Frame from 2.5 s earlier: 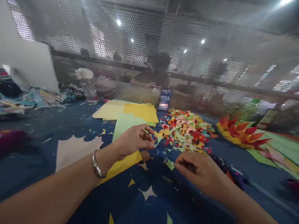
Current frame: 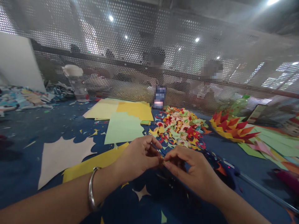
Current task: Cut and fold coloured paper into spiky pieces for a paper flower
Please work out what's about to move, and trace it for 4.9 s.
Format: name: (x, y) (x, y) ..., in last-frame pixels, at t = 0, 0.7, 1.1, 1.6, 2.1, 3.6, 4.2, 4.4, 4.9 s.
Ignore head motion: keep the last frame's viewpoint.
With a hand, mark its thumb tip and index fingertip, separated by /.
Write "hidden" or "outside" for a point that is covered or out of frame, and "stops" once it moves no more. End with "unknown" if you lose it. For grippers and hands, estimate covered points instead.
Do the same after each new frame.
small folded tan-orange paper piece: (162, 159) (165, 160) (164, 160) (162, 159) (159, 156) (158, 148) (161, 143) (160, 143) hidden
small folded light green paper piece: (165, 164) (165, 164) (165, 164) (165, 164) (165, 164) (161, 146) (163, 145) (162, 145) (162, 147)
left hand: (163, 161)/(161, 150) (168, 168)/(164, 148) (164, 166)/(161, 145) (162, 162)/(159, 145) (161, 155)/(156, 143) (161, 144)/(158, 144) (161, 140)/(159, 136) (159, 137)/(155, 131) (163, 144)/(157, 130)
right hand: (168, 164)/(166, 165) (170, 160)/(169, 165) (169, 158)/(170, 164) (168, 159)/(168, 164) (181, 160)/(184, 165) (167, 149)/(168, 154) (165, 153)/(162, 147) (164, 154)/(160, 146) (168, 150)/(165, 150)

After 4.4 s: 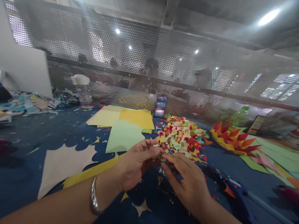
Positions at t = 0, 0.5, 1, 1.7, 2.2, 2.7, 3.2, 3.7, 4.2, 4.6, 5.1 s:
small folded light green paper piece: (164, 157) (163, 159) (164, 162) (163, 163) (162, 166) (160, 168) (161, 167) (163, 167) (162, 163) stops
left hand: (160, 148)/(157, 142) (164, 156)/(158, 141) (165, 164)/(162, 145) (164, 161)/(160, 146) (164, 162)/(161, 147) (162, 165)/(161, 149) (160, 168)/(161, 148) (160, 166)/(163, 152) (161, 161)/(157, 157) (159, 162)/(158, 162) (161, 162)/(157, 163)
right hand: (166, 166)/(162, 157) (169, 162)/(167, 162) (168, 164)/(166, 169) (169, 164)/(167, 169) (169, 163)/(169, 171) (167, 166)/(166, 173) (167, 169)/(166, 174) (169, 167)/(167, 172) (175, 153)/(177, 164) (168, 161)/(166, 166) (167, 162)/(166, 169)

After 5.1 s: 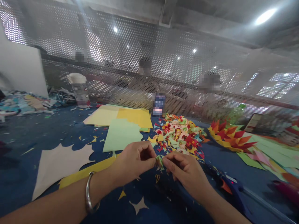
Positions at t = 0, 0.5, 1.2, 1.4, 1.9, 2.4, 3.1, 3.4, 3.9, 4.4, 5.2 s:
small folded tan-orange paper piece: hidden hidden hidden hidden (154, 183) (154, 188) (159, 174) (159, 168) stops
small folded light green paper piece: (160, 161) (161, 164) (158, 165) (158, 167) (155, 179) (155, 183) (161, 170) (162, 165) stops
left hand: (158, 160)/(155, 161) (156, 165)/(157, 165) (153, 167)/(152, 168) (153, 166)/(154, 164) (155, 176)/(158, 167) (159, 176)/(161, 165) (159, 157)/(156, 156) (157, 164)/(155, 164) (155, 166)/(159, 166) (156, 168)/(159, 168) (157, 168)/(159, 166)
right hand: (165, 160)/(163, 167) (165, 166)/(164, 169) (165, 169)/(163, 172) (164, 169)/(162, 172) (159, 179)/(156, 176) (160, 185)/(157, 184) (163, 174)/(162, 173) (164, 169)/(164, 169) (165, 168)/(164, 168) (166, 169)/(164, 168) (166, 170)/(164, 169)

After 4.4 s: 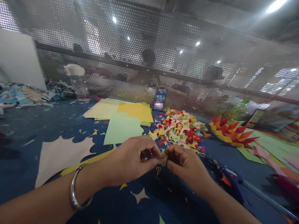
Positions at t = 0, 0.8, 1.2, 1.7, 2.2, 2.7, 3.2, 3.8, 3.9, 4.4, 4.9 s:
left hand: (157, 160)/(160, 160) (158, 161)/(160, 158) (158, 165)/(158, 159) (155, 161)/(157, 161) (154, 161)/(157, 161) (157, 160)/(158, 160) (157, 162)/(157, 160) (154, 163)/(155, 164) (154, 162)/(154, 162) (155, 159)/(156, 159) (158, 156)/(157, 157)
right hand: (167, 162)/(165, 161) (167, 163)/(165, 162) (165, 163)/(164, 163) (165, 163)/(163, 164) (164, 164)/(162, 165) (165, 160)/(163, 163) (164, 163)/(161, 163) (165, 162)/(159, 164) (165, 161)/(159, 163) (165, 158)/(161, 158) (167, 156)/(161, 155)

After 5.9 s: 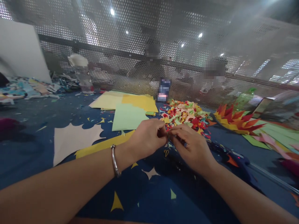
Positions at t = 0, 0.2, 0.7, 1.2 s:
right hand: (173, 137)/(168, 138) (173, 137)/(168, 138) (176, 135)/(173, 139) (174, 149)/(168, 149)

